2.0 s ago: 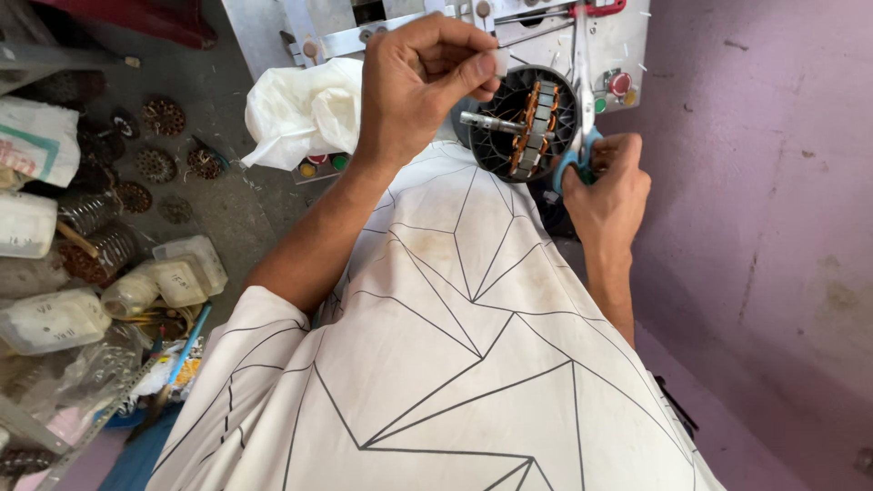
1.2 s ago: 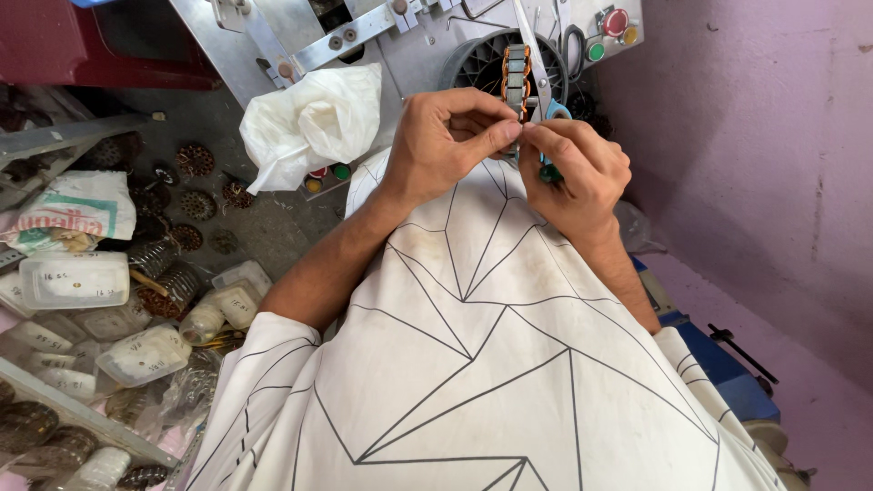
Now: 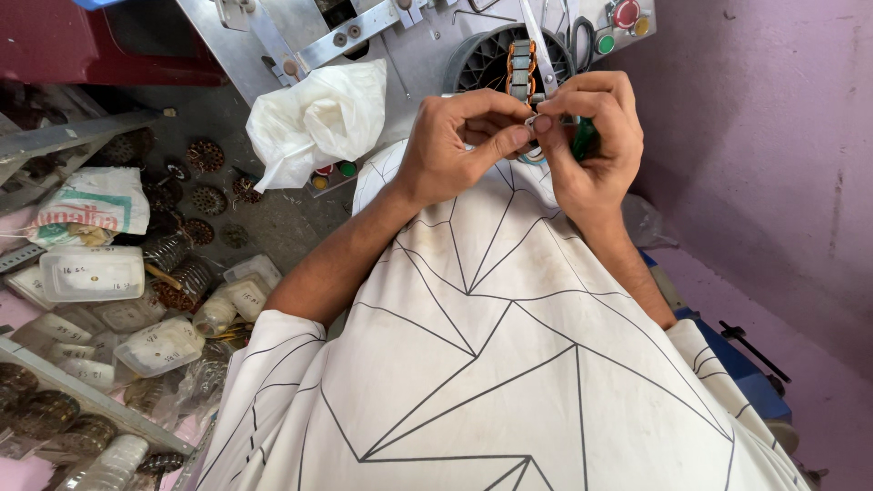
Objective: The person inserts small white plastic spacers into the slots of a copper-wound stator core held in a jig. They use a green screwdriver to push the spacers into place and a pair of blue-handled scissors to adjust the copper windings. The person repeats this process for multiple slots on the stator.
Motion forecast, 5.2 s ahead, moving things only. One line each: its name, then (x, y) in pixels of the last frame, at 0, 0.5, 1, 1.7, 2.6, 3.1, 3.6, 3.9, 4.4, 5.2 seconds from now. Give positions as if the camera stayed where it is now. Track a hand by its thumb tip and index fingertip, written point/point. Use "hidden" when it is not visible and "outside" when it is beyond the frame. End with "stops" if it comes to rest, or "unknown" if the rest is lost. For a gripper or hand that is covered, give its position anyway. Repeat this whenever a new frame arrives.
green screwdriver: (582, 139) (567, 162) (565, 153) (585, 144) (555, 144) (545, 144) (595, 113) (583, 96) (579, 91) (607, 131)
copper-wound stator core: (520, 75) (520, 75) (520, 75) (520, 75) (527, 112) (525, 114) (523, 117) (520, 118) (519, 117) (514, 95)
left hand: (525, 131)/(530, 117) (517, 122)/(519, 114) (517, 127)/(522, 122) (524, 137)/(526, 99) (525, 109)/(546, 85) (525, 120)/(546, 94) (513, 138)/(536, 94) (510, 138)/(534, 93) (510, 140)/(532, 94) (506, 122)/(514, 44)
right hand: (545, 115)/(551, 111) (530, 128)/(534, 122) (533, 132)/(536, 122) (544, 116)/(555, 112) (544, 128)/(547, 117) (538, 141)/(548, 127) (545, 125)/(550, 110) (538, 116)/(546, 103) (532, 127)/(551, 106) (571, 118)/(658, 121)

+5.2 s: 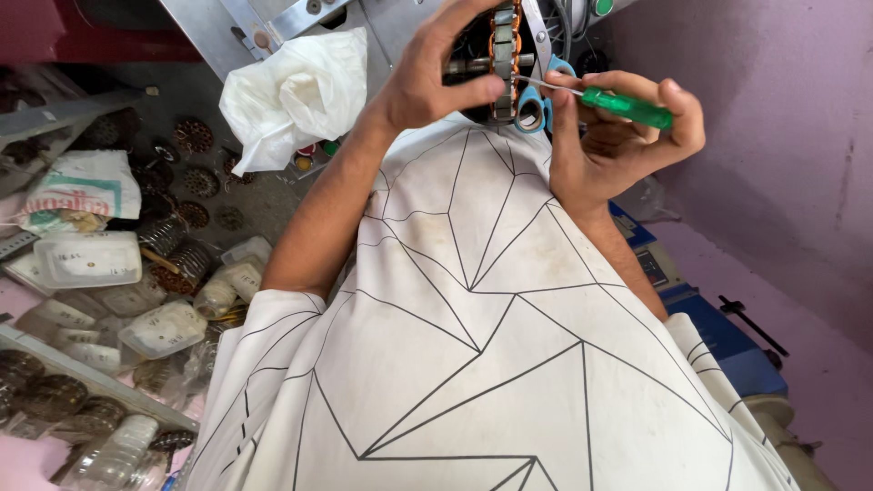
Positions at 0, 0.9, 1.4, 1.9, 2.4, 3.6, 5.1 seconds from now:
blue-handled scissors: (543, 48) (543, 48) (543, 48) (543, 48) (528, 45) (580, 32) (529, 56)
green screwdriver: (603, 100) (570, 89) (615, 47) (578, 72) (557, 111) (609, 118) (563, 136)
copper-wound stator core: (503, 63) (508, 80) (512, 79) (517, 81) (506, 65) stops
small white plastic spacer: hidden hidden hidden hidden hidden (270, 107) outside
left hand: (494, 93)/(501, 4) (504, 87)/(522, 51) (505, 72)/(526, 43) (513, 80)/(526, 40) (315, 117)/(310, 98) (285, 96)/(282, 98) outside
right hand: (564, 87)/(659, 86) (552, 84)/(600, 89) (574, 44)/(662, 19) (550, 65)/(598, 31) (540, 109)/(548, 90) (579, 118)/(584, 103) (519, 130)/(551, 112)

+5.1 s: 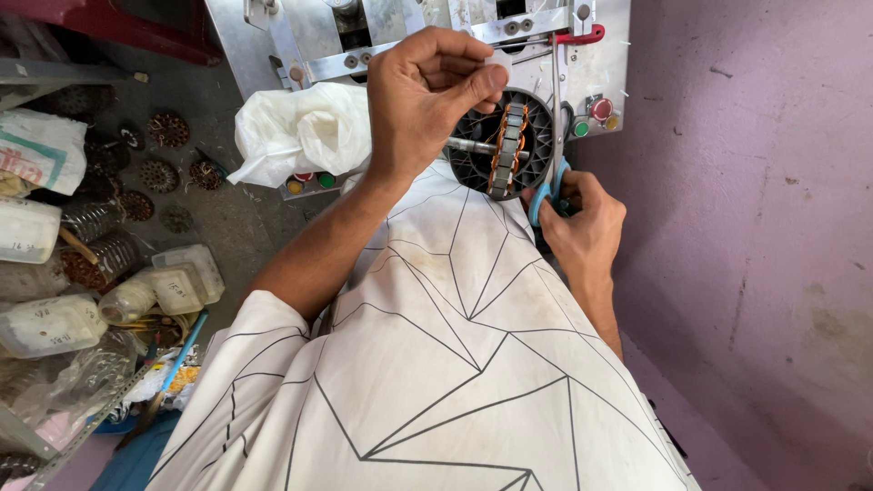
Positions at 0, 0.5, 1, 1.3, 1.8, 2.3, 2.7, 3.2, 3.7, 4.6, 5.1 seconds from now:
green screwdriver: (563, 206) (573, 216) (566, 215) (564, 206) (585, 193) (577, 206) (574, 205) (582, 204) (584, 202) (557, 204) (572, 181)
copper-wound stator core: (509, 149) (509, 149) (509, 149) (509, 149) (509, 149) (509, 149) (509, 149) (509, 149) (509, 149) (531, 170) (532, 171)
small white plastic spacer: (498, 63) (529, 181) (530, 177) (531, 176) (545, 170) (544, 179) (540, 175) (545, 174) (548, 181) (549, 168) (550, 167)
left hand: (497, 70)/(492, 54) (526, 175)/(525, 166) (523, 173)/(526, 167) (526, 175)/(528, 165) (536, 169)/(544, 164) (536, 181)/(537, 173) (534, 174)/(538, 166) (535, 172)/(541, 164) (538, 187)/(546, 179) (528, 172)/(553, 150) (533, 167)/(554, 146)
right hand: (529, 193)/(557, 185) (529, 197)/(544, 176) (535, 184)/(545, 178) (538, 180)/(544, 174) (543, 173)/(560, 174) (547, 181)/(559, 176) (542, 180)/(552, 173) (545, 179)/(556, 171) (550, 187)/(560, 174) (550, 179)/(556, 169) (554, 176)/(559, 160)

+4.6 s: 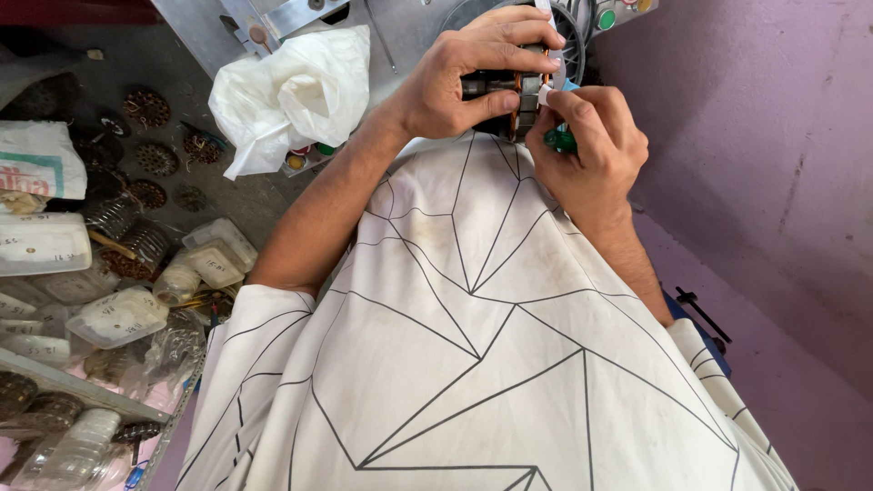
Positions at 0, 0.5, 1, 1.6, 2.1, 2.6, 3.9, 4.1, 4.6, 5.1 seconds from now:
green screwdriver: (559, 139) (575, 106) (577, 87) (605, 69) (599, 77) (639, 87) (622, 115) (659, 103) (612, 50) (626, 100)
left hand: (520, 103)/(548, 70) (525, 96)/(548, 64) (522, 96)/(546, 63) (515, 128)/(552, 65) (512, 121)/(546, 57) (528, 151)/(559, 27) (524, 104)/(554, 56) (527, 83)/(561, 28) (533, 96)/(556, 28) (539, 97)/(563, 37)
right hand: (549, 107)/(553, 96) (553, 103)/(556, 81) (554, 98)/(552, 80) (552, 94)/(558, 79) (540, 86)/(569, 65) (668, 75)/(693, 60) (594, 106)/(661, 121) (618, 86)/(706, 101) (597, 58)/(620, 51) (592, 99)/(640, 86)

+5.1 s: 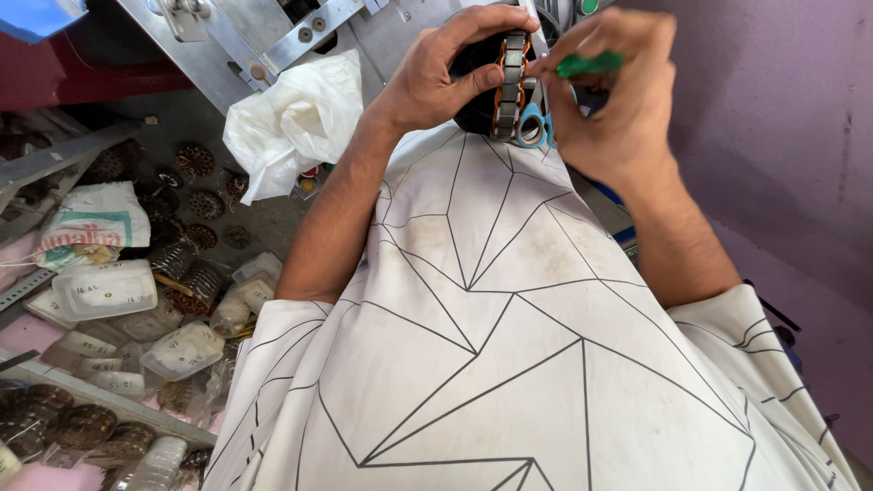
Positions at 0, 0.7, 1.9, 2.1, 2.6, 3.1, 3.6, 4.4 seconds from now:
blue-handled scissors: (542, 52) (549, 47) (625, 56) (529, 71) (456, 81) (454, 80) (534, 48) (522, 62)
green screwdriver: (582, 64) (572, 125) (629, 146) (559, 162) (514, 177) (513, 173) (569, 144) (524, 168)
small white plastic spacer: hidden hidden (302, 83) (311, 42) outside outside (371, 10) (491, 127)
left hand: (505, 80)/(519, 17) (323, 121)/(318, 114) (311, 88)/(306, 72) (314, 58)/(303, 28) (349, 1)/outside outside (370, 19)/outside (481, 128)/(484, 119)
right hand: (551, 71)/(589, 46) (553, 121)/(571, 105) (573, 146)/(589, 114) (520, 192)/(509, 147) (461, 190)/(461, 162) (462, 186)/(462, 159) (513, 136)/(540, 114) (496, 131)/(498, 130)

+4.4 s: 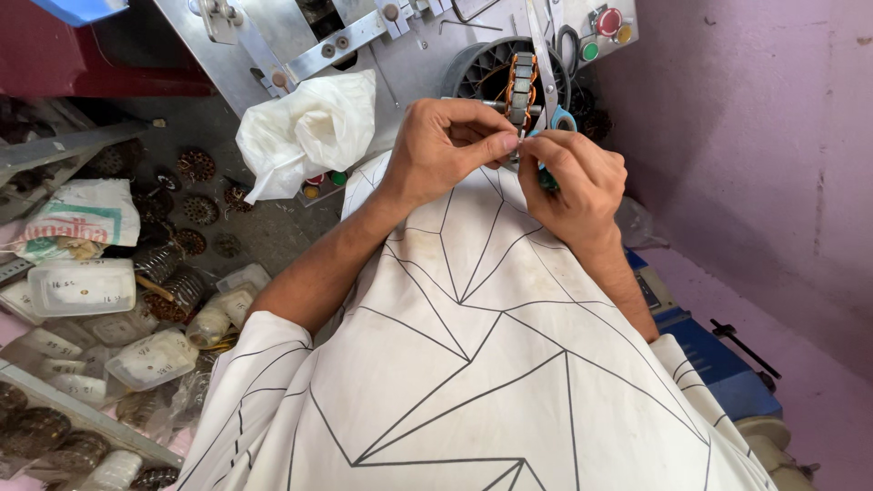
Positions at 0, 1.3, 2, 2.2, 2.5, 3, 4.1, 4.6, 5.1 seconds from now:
green screwdriver: (548, 179) (573, 159) (572, 170) (574, 167) (567, 169) (581, 161) (571, 149) (591, 115) (592, 119)
copper-wound stator core: (521, 95) (521, 95) (521, 95) (521, 95) (521, 95) (521, 95) (528, 122) stops
small white plastic spacer: (521, 139) (527, 128) (523, 131) (524, 133) (523, 131) (535, 136) (543, 115) (541, 122) (542, 125)
left hand: (511, 139)/(514, 132) (517, 127)/(523, 120) (515, 132)/(520, 118) (517, 135)/(522, 122) (515, 133)/(522, 123) (527, 143)/(530, 129) (523, 108)/(551, 78) (528, 113)/(551, 75) (519, 139)/(546, 72)
right hand: (524, 144)/(529, 142) (527, 130)/(542, 127) (528, 135)/(535, 131) (529, 136)/(535, 128) (531, 135)/(534, 126) (533, 141)/(544, 125) (549, 126)/(551, 118) (545, 119)/(552, 113) (540, 117)/(552, 108)

